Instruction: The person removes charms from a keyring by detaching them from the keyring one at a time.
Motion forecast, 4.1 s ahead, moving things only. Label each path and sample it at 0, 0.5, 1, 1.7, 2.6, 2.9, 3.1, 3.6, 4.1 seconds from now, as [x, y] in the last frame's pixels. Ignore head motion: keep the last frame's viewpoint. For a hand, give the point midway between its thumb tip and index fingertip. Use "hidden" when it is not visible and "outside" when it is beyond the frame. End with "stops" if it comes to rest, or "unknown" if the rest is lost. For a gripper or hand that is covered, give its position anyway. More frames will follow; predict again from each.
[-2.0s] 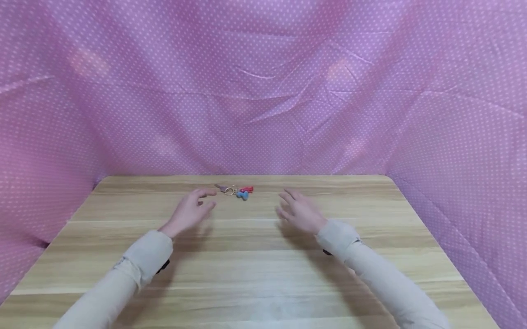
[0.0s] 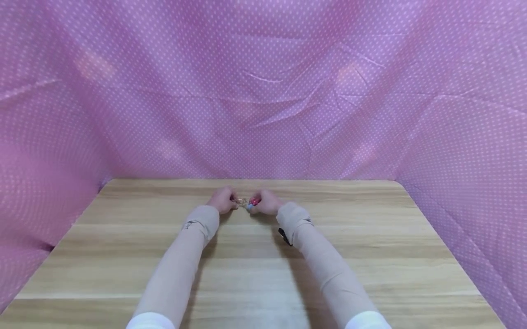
gold keyring with key and blue charm: [243, 203] [250, 201] [258, 199] [258, 205] [263, 205] [263, 206] [263, 204] [260, 202] [256, 202]
red charm: [254, 201] [260, 200] [274, 196] hidden [273, 217] [272, 219] [272, 219] [267, 213] [265, 215]
left hand: [235, 205] [242, 199] [253, 195] [254, 195] [260, 193] [260, 191] [259, 190] [257, 188] [254, 188]
right hand: [247, 208] [248, 206] [260, 198] [262, 204] [264, 207] [265, 208] [266, 208] [265, 206] [258, 207]

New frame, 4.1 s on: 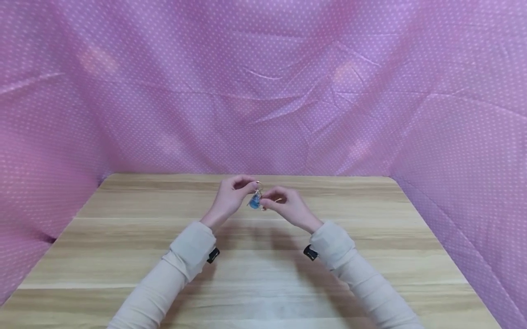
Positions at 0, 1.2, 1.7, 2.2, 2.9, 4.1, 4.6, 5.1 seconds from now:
gold keyring with key and blue charm: [256, 196] [261, 199] [266, 201] [267, 203] [270, 204] [270, 208] stops
red charm: [264, 207] [275, 213] [284, 196] [289, 195] stops
left hand: [254, 182] [257, 186] [259, 187] [261, 191] [266, 194] [266, 199] stops
right hand: [258, 200] [259, 200] [267, 197] [270, 196] stops

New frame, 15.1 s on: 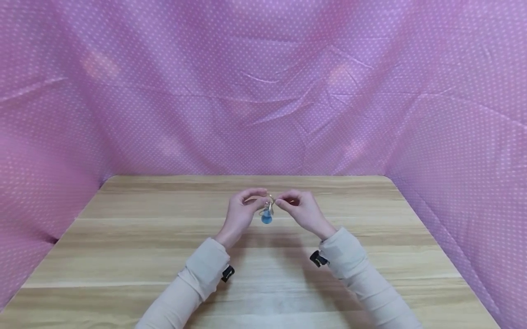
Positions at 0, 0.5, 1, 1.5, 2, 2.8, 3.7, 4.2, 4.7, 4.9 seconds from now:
gold keyring with key and blue charm: [268, 209] [272, 217] [271, 215] [265, 211] [262, 209] [249, 197] [248, 210] [255, 213] stops
red charm: [293, 202] [292, 203] [289, 206] [285, 204] [286, 204] [297, 204] [316, 194] [315, 201] stops
left hand: [264, 195] [269, 201] [265, 200] [260, 198] [258, 197] [244, 186] [245, 198] [250, 201] stops
right hand: [272, 200] [271, 201] [275, 207] [272, 204] [274, 204] [282, 202] [307, 196] [306, 202] [307, 197] [309, 191]

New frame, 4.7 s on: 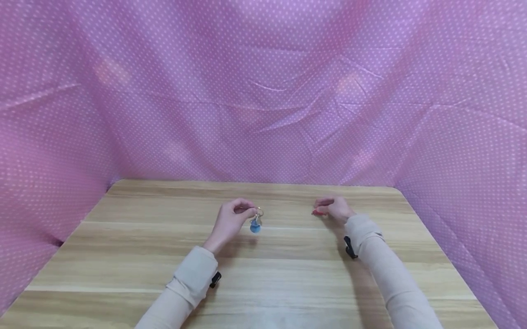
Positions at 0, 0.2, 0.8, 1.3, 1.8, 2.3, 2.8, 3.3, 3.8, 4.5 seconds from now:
gold keyring with key and blue charm: [256, 220] [259, 219] [262, 219] [269, 221] [267, 226] [274, 234] [278, 231] stops
left hand: [253, 208] [254, 207] [260, 206] [266, 208] [266, 209] [269, 215] stops
right hand: [313, 205] [315, 199] [288, 203] [265, 218] [265, 221] [267, 228] [270, 219] [275, 215] [273, 220] [272, 225]

